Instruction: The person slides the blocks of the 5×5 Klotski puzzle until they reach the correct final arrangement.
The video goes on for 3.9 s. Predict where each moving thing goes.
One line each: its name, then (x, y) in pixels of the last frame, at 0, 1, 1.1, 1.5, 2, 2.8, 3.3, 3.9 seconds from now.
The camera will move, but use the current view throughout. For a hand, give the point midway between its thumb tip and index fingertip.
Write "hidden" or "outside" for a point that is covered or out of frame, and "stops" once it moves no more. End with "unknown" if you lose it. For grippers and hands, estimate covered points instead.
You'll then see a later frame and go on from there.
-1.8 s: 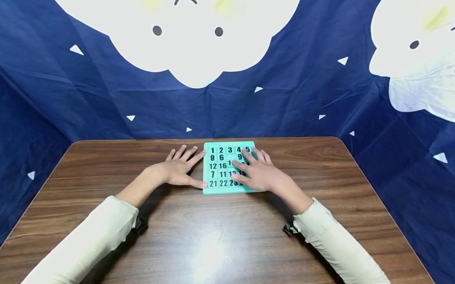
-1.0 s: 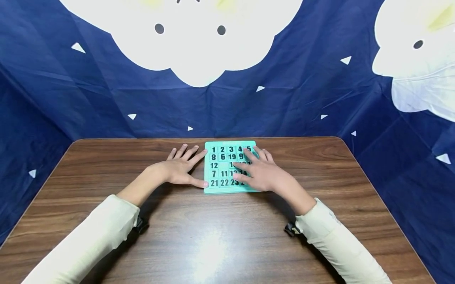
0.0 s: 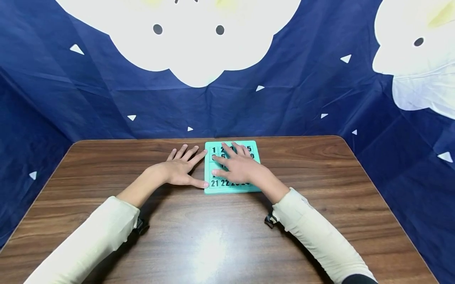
teal number tile 8: (214, 158) (214, 166) (214, 166) (214, 166) (220, 165) (224, 165) (224, 165) (224, 173)
teal number tile 6: (223, 157) (216, 157) (214, 157) (213, 162) stops
teal number tile 7: (214, 174) (214, 174) (214, 174) (214, 174) (214, 174) (214, 165) stops
teal number tile 11: (224, 174) (224, 174) (224, 174) (224, 174) (224, 174) (224, 174) (217, 174) (214, 174)

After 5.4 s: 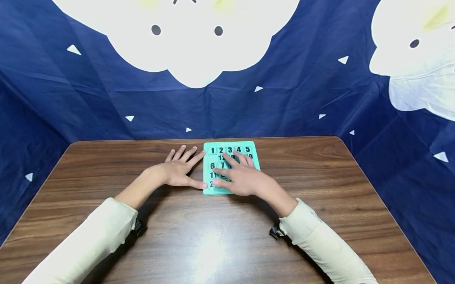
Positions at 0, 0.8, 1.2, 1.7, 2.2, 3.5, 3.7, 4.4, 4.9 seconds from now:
teal number tile 16: hidden hidden hidden (232, 165) hidden (222, 166) stops

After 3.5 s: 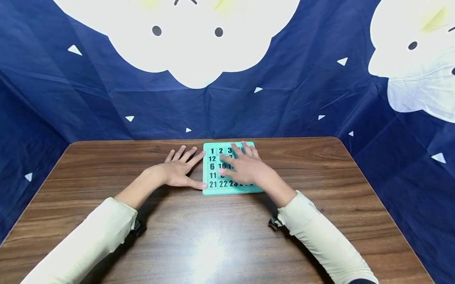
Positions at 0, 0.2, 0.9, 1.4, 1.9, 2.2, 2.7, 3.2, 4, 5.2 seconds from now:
teal number tile 16: (222, 166) (222, 166) (222, 166) (222, 166) (213, 167) stops
teal number tile 12: (212, 159) (213, 159) (222, 158) (222, 158) (222, 158) (222, 160) (227, 165) stops
teal number tile 8: (223, 175) (223, 175) (223, 175) (223, 175) (223, 175) (223, 175) (223, 175) (223, 175) (223, 175) (222, 166)
right hand: (212, 164) (204, 164) (204, 170) (212, 170) (206, 168) (213, 168) (223, 165) (210, 166) (214, 168) (206, 176)

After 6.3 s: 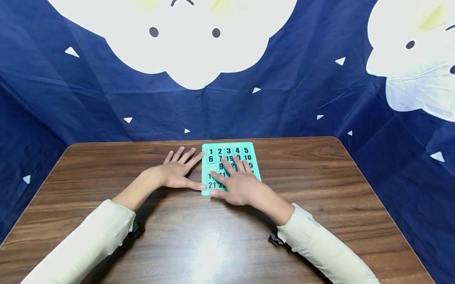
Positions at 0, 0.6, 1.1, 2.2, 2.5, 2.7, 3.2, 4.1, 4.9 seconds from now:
teal number tile 12: (231, 166) hidden hidden hidden hidden hidden (221, 167) stops
teal number tile 8: (221, 166) (221, 166) (221, 166) (221, 159) (220, 159) (220, 159) (220, 159) (230, 159) (229, 159)
teal number tile 7: (220, 159) (220, 159) hidden (211, 159) (211, 159) (211, 159) (211, 159) (211, 159) hidden

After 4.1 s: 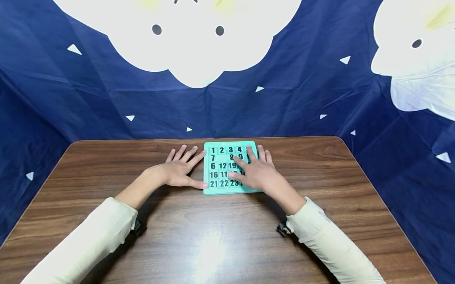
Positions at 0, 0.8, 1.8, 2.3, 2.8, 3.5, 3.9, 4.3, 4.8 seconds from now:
teal number tile 16: (213, 175) (213, 175) (213, 175) (213, 175) (213, 175) (223, 175) stops
teal number tile 12: (223, 166) (223, 166) (221, 167) (213, 167) (213, 167) (213, 167) (213, 171) (214, 176) (214, 176)
teal number tile 7: (213, 158) hidden (222, 158) stops

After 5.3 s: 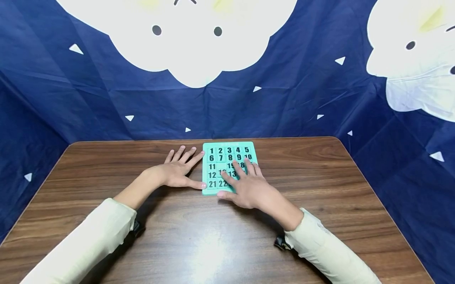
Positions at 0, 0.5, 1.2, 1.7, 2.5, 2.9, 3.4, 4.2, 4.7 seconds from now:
teal number tile 16: (222, 173) (215, 161) stops
teal number tile 12: (212, 175) (212, 174) (222, 173) (222, 173) (222, 172) (221, 165) stops
teal number tile 13: (232, 174) (232, 174) (232, 174) (232, 174) hidden hidden (231, 173) (221, 173) (221, 173)
right hand: (212, 182) (200, 182) (203, 172) (208, 178) (209, 177) (211, 175) (221, 179) (220, 179) unknown

